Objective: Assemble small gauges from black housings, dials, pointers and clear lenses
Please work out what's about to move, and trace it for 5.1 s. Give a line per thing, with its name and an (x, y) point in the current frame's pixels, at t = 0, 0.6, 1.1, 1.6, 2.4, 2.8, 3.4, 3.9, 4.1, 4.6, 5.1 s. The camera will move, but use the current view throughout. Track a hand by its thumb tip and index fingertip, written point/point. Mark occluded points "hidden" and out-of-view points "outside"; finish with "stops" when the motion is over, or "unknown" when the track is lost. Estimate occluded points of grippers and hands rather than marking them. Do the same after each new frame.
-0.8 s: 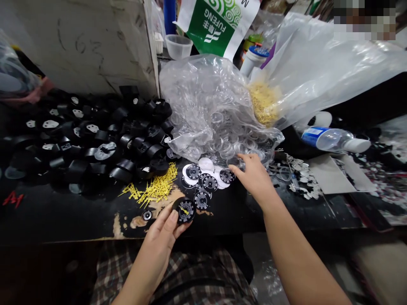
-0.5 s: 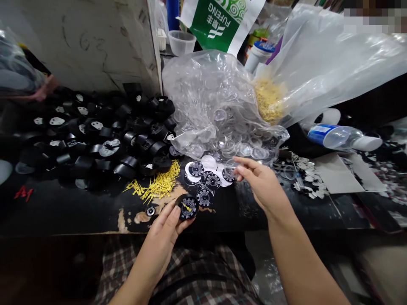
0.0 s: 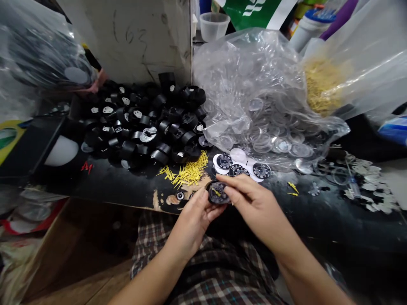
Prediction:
black gauge with dial and yellow pointer: (218, 193) (211, 204) hidden hidden hidden hidden hidden hidden hidden hidden hidden
clear round lens: (219, 191) (211, 205) hidden hidden hidden hidden hidden hidden hidden hidden hidden
black round gauge housing: hidden hidden hidden (104, 146) (225, 188) (221, 184) (193, 179) (209, 188) (210, 190) (176, 192) (178, 185)
black printed dial disc: hidden hidden hidden hidden (246, 177) (259, 169) (222, 186) (216, 188) (213, 190) (176, 192) (179, 185)
left hand: (208, 189)/(217, 182) (219, 211)/(218, 189) (113, 207)/(107, 190) (106, 152)/(101, 138) (215, 179)/(222, 174) (210, 176)/(223, 172) (185, 175)/(197, 173) (207, 193)/(207, 175) (214, 198)/(213, 181) (177, 195)/(179, 185) (177, 186)/(179, 177)
right hand: (228, 188)/(217, 175) (215, 183)/(214, 201) (184, 215)/(183, 222) (190, 215)/(189, 225) (250, 169)/(248, 164) (269, 166)/(260, 159) (227, 180)/(225, 177) (218, 182)/(223, 186) (216, 187)/(223, 187) (200, 180)/(202, 183) (206, 179)/(209, 184)

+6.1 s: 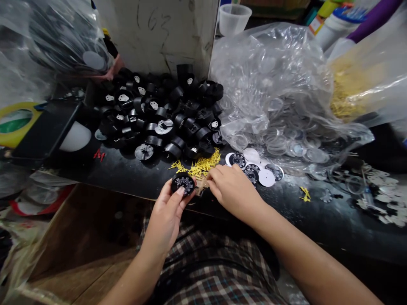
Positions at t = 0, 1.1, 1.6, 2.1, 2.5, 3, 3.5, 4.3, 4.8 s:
black round gauge housing: (183, 185) (201, 184) (211, 181) (213, 188) (215, 190) (214, 186) (222, 183) (203, 174) (214, 180)
black printed dial disc: (184, 185) (201, 184) (212, 181) (215, 189) (215, 192) (214, 186) (224, 183) (204, 174) (214, 180)
small yellow pointer: hidden hidden (214, 187) (217, 193) (217, 196) (221, 189) (224, 184) (203, 174) (214, 180)
clear round lens: hidden hidden hidden hidden hidden hidden (283, 145) (231, 175) (229, 181)
left hand: (184, 186)/(184, 177) (199, 187)/(200, 178) (209, 183)/(207, 171) (218, 193)/(217, 185) (216, 196)/(218, 184) (212, 190)/(208, 181) (219, 184)/(218, 174) (198, 177)/(206, 170) (211, 180)/(214, 173)
right hand: (211, 180)/(211, 183) (214, 185)/(214, 187) (221, 189)/(219, 195) (224, 193)/(224, 201) (223, 198)/(229, 211) (227, 187)/(223, 193) (281, 146)/(279, 139) (239, 174)/(232, 163) (238, 177)/(230, 166)

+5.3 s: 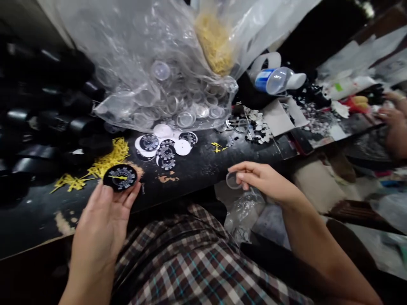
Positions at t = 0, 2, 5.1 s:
black round gauge housing: (120, 178) hidden (127, 214)

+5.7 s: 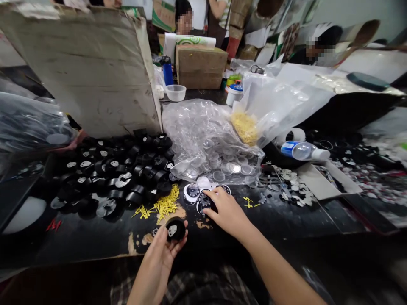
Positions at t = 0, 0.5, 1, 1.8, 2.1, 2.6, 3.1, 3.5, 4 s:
black round gauge housing: (175, 229) (176, 221) (177, 213) (181, 225) (180, 239) (161, 234) (159, 220) (158, 220) (162, 220)
black printed dial disc: hidden hidden hidden (185, 224) (181, 241) (162, 234) (160, 220) (158, 219) (162, 219)
right hand: (208, 208)/(205, 192) (206, 196)/(205, 183) (207, 208)/(202, 199) (186, 219)/(190, 218) (188, 235)/(182, 230) (181, 208)/(183, 210) (178, 217)/(179, 218) (182, 213)/(182, 214) (178, 218)/(179, 220)

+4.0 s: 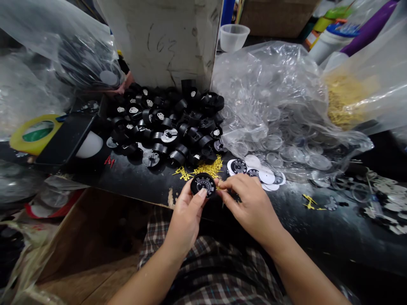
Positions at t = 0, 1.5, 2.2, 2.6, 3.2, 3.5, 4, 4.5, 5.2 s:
black round gauge housing: (203, 186) (214, 192) (220, 191) (225, 194) (223, 200) (226, 205) hidden hidden hidden
black printed dial disc: (204, 186) (215, 192) (221, 191) (226, 194) (224, 200) hidden hidden hidden hidden
small yellow pointer: (216, 186) (214, 196) (221, 190) (225, 194) hidden hidden hidden hidden hidden
clear round lens: hidden hidden hidden (279, 164) (228, 200) (227, 206) hidden hidden hidden
black round gauge housing: hidden hidden hidden hidden hidden hidden hidden (180, 192) (210, 204)
left hand: (204, 187)/(205, 177) (218, 198)/(218, 185) (214, 193)/(214, 181) (221, 192)/(228, 187) (228, 202)/(229, 185) (234, 211)/(234, 189) (138, 214)/(130, 196) (174, 197)/(163, 172) (202, 194)/(214, 193)
right hand: (221, 190)/(220, 191) (222, 199)/(225, 207) (259, 168)/(255, 169) (269, 165)/(275, 155) (230, 194)/(220, 190) (231, 182)/(230, 200) (202, 204)/(200, 212) (194, 205)/(192, 190) (264, 181)/(264, 168)

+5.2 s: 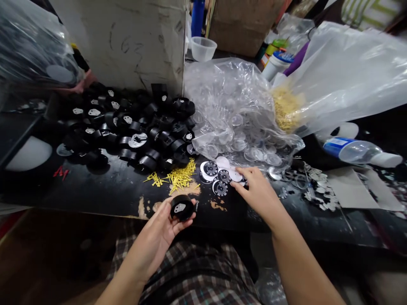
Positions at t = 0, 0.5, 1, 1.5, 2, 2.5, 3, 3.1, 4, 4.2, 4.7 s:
black round gauge housing: (182, 208) (181, 199) (185, 198) (186, 209) (165, 202) (172, 198) (180, 194) (180, 195) (184, 199) (185, 197) (189, 192)
black printed dial disc: hidden (204, 190) (190, 198) (188, 210) (166, 202) (173, 198) (180, 195) (181, 196) (185, 200) (185, 199) (190, 192)
small yellow pointer: hidden hidden hidden hidden (198, 187) (185, 191) (181, 199) (182, 200) (184, 202) (186, 202) (190, 192)
left hand: (173, 199)/(187, 197) (169, 193)/(183, 187) (184, 202)/(186, 186) (191, 213)/(191, 198) (166, 202)/(169, 193) (171, 200)/(175, 189) (184, 199)/(186, 187) (185, 200)/(187, 189) (186, 204)/(189, 189) (187, 204)/(189, 188) (187, 197)/(188, 184)
right hand: (233, 180)/(233, 168) (209, 187)/(202, 179) (192, 192)/(193, 193) (195, 205)/(195, 200) (202, 186)/(199, 187) (189, 197)/(187, 199) (188, 199)/(188, 205) (189, 199)/(189, 206) (191, 204)/(193, 211) (191, 200)/(188, 202) (227, 164)/(222, 160)

